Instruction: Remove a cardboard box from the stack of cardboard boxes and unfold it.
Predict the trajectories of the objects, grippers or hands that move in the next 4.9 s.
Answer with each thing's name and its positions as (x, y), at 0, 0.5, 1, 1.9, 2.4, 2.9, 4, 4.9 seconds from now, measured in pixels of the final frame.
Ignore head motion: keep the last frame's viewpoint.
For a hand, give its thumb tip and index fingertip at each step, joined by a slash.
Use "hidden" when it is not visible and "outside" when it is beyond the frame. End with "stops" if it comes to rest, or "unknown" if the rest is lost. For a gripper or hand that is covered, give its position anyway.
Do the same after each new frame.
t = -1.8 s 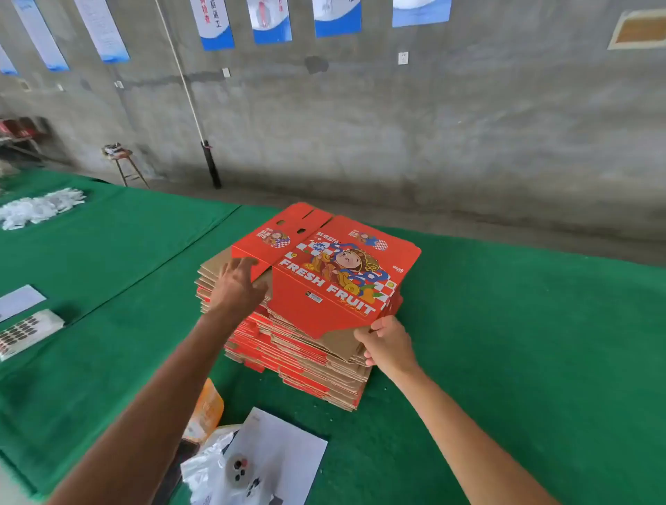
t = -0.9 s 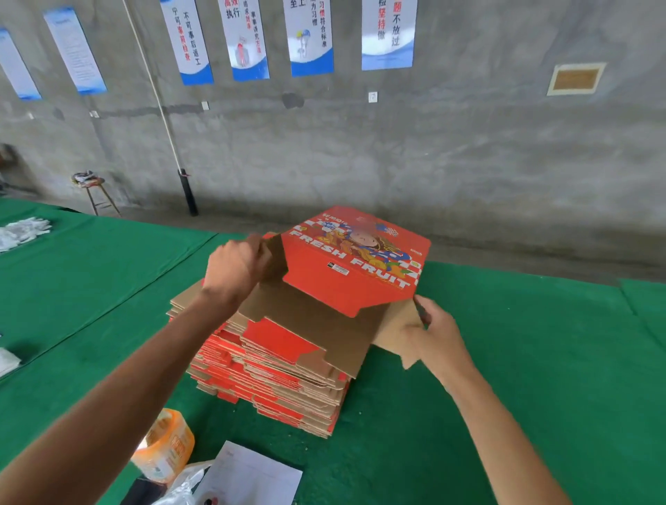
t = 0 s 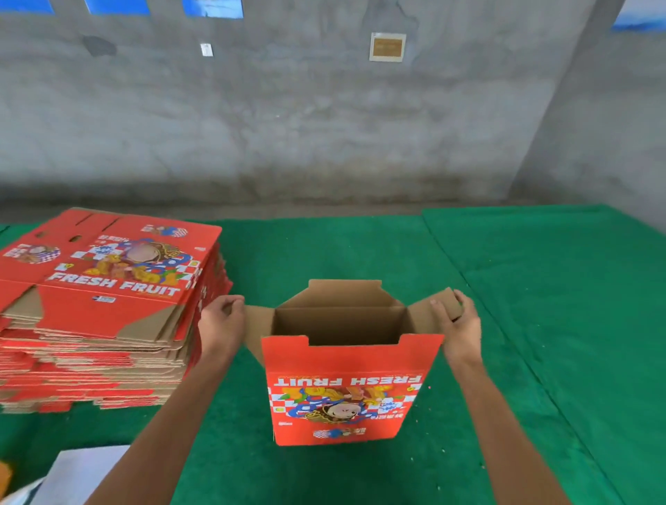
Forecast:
red fruit cardboard box: (346, 367) (345, 383) (350, 385) (359, 371) (358, 364) (360, 373) (361, 382) (357, 327)
left hand: (235, 302)/(241, 297) (255, 332)/(277, 334) (290, 350)/(288, 334) (315, 333)/(274, 274) (310, 351)/(338, 324) (339, 327)/(309, 292) (365, 344)/(331, 312) (348, 276)/(360, 278)
right hand: (431, 304)/(447, 295) (426, 328)/(425, 333) (422, 339)/(432, 325) (389, 325)/(384, 293) (385, 314)/(391, 264) (373, 324)/(387, 308) (418, 351)/(427, 379) (417, 297)/(412, 291)

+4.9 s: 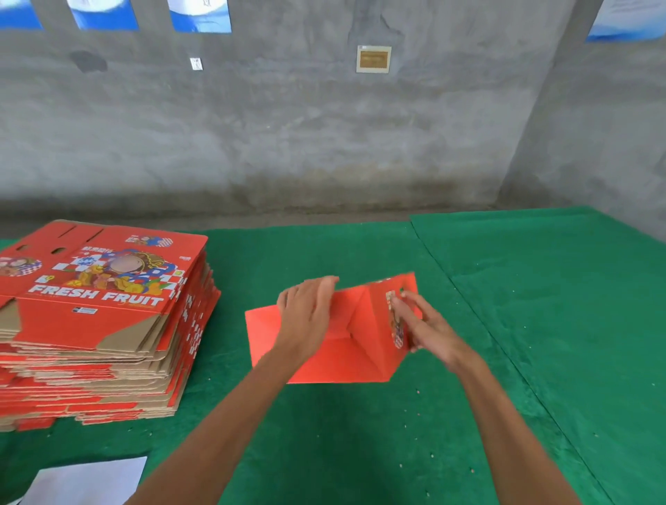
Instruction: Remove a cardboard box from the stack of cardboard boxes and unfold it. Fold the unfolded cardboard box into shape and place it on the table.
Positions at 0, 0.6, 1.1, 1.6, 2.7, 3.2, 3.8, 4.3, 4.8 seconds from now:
red fruit cardboard box: (338, 331) (344, 357) (341, 359) (338, 360) (505, 297) (519, 301) hidden hidden hidden
left hand: (327, 280)/(341, 282) (335, 313)/(335, 306) unknown
right hand: (395, 299)/(393, 294) (346, 472)/(340, 423) unknown

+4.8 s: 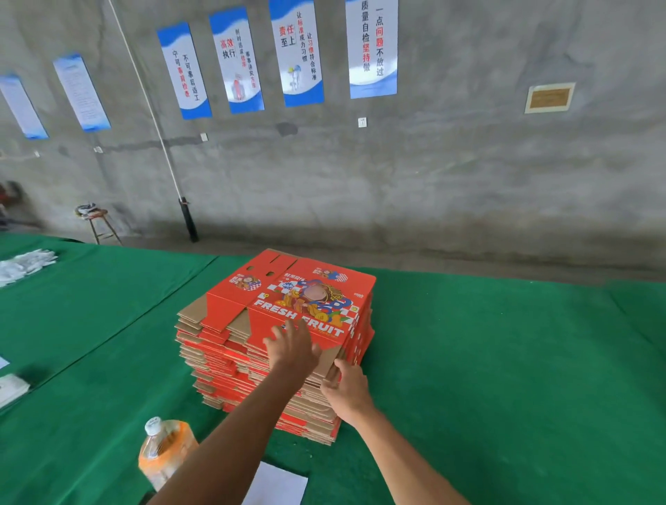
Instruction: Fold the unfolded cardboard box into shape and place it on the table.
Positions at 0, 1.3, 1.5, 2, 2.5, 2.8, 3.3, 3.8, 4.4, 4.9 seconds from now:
red fruit cardboard box: (291, 302) (538, 308) (552, 407) (545, 498) (545, 494) (561, 495) (552, 495) (563, 488) (558, 479) (548, 491)
left hand: (317, 346)/(296, 321) (497, 239)/(478, 254) (487, 286)/(467, 297) (466, 382)/(452, 365) (455, 401)/(483, 393) (431, 368)/(460, 393) (470, 425)/(451, 385) (451, 424)/(512, 375) (477, 411)/(498, 363) (468, 404)/(496, 382)
right hand: (322, 382)/(333, 360) outside outside (664, 424)/(651, 421) outside/(657, 464) outside/(663, 476) outside/(656, 462) (631, 449)/(595, 400) (665, 383)/(635, 399) (618, 434)/(595, 410)

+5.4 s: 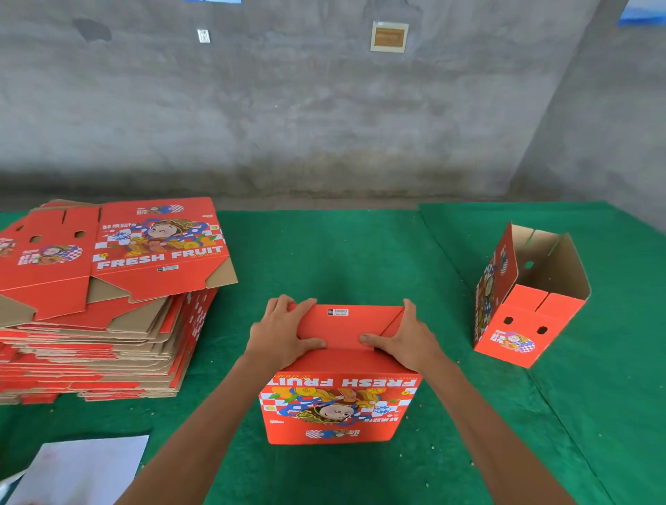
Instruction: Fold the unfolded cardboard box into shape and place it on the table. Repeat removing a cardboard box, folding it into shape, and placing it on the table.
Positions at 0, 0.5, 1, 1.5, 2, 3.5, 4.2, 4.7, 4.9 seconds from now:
red fruit cardboard box: (339, 375) (337, 382) (374, 300) (465, 301) (503, 267) (475, 279) stops
red fruit cardboard box: (117, 255) (117, 255) (117, 255) (117, 255) hidden (104, 234) (295, 228) (337, 355) (334, 359)
left hand: (327, 339)/(311, 298) (307, 316)/(298, 307) (329, 272)/(351, 283) (422, 313)/(444, 317) (461, 284)/(477, 288) (81, 291)/(71, 284) (179, 190)/(179, 174) (244, 286)/(248, 277) (252, 307)/(265, 300)
right hand: (358, 335)/(403, 303) (399, 336)/(403, 389) (351, 328)/(353, 295) (428, 367)/(432, 331) (461, 340)/(464, 306) (201, 255)/(218, 241) (382, 180)/(389, 193) (440, 300)/(435, 285) (428, 323)/(408, 297)

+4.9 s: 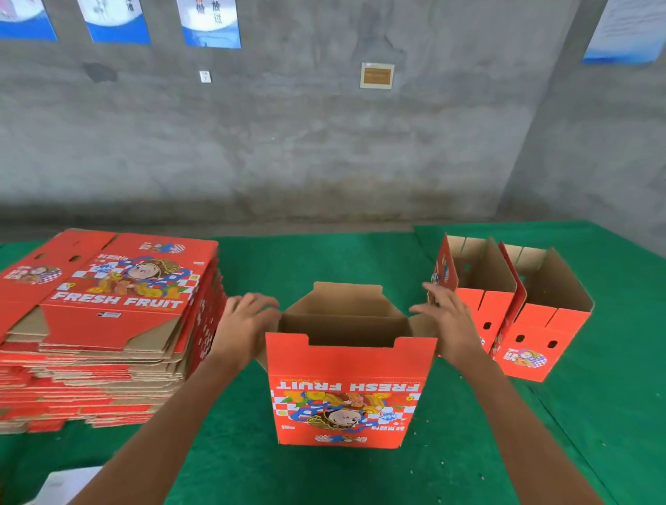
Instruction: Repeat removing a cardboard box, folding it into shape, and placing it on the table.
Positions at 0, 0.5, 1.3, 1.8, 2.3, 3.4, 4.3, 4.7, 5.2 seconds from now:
red fruit cardboard box: (347, 370) (347, 365) (349, 362) (347, 350) (348, 364) (344, 326) (429, 292) (431, 278) (417, 283)
left hand: (264, 325)/(277, 318) (264, 332)/(282, 325) (281, 325)/(302, 295) (304, 323)/(310, 315) (336, 331)/(314, 300) (305, 307)/(317, 329) (407, 301)/(409, 313) (404, 290)/(411, 300) (248, 289)/(245, 278)
right hand: (432, 335)/(412, 312) (408, 316)/(389, 315) (392, 295)/(389, 291) (387, 307)/(397, 274) (365, 333)/(386, 305) (349, 327)/(354, 304) (416, 363)/(416, 330) (417, 337)/(415, 315) (282, 292)/(282, 279)

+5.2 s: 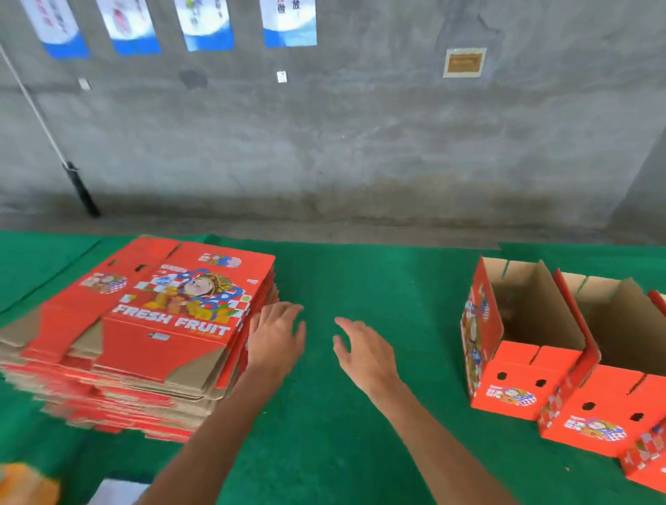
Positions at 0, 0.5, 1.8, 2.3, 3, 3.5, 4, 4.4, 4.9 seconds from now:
red fruit cardboard box: (161, 304) (184, 304) (379, 314) (404, 415) (400, 419) (410, 420) (405, 408) (406, 408) (411, 410)
left hand: (300, 324)/(298, 310) (189, 359)/(147, 324) (373, 251)/(360, 221) (419, 357)/(409, 307) (361, 392)/(374, 382) (341, 482)/(363, 434) (359, 390)/(371, 364) (372, 402)/(366, 347) (387, 411)/(396, 384)
right hand: (338, 333)/(339, 315) (226, 352)/(232, 342) (494, 271)/(480, 273) (525, 405)/(506, 384) (509, 431)/(512, 414) (517, 421)/(501, 389) (531, 386)/(493, 380) (540, 355)/(515, 341) (465, 399)/(476, 334)

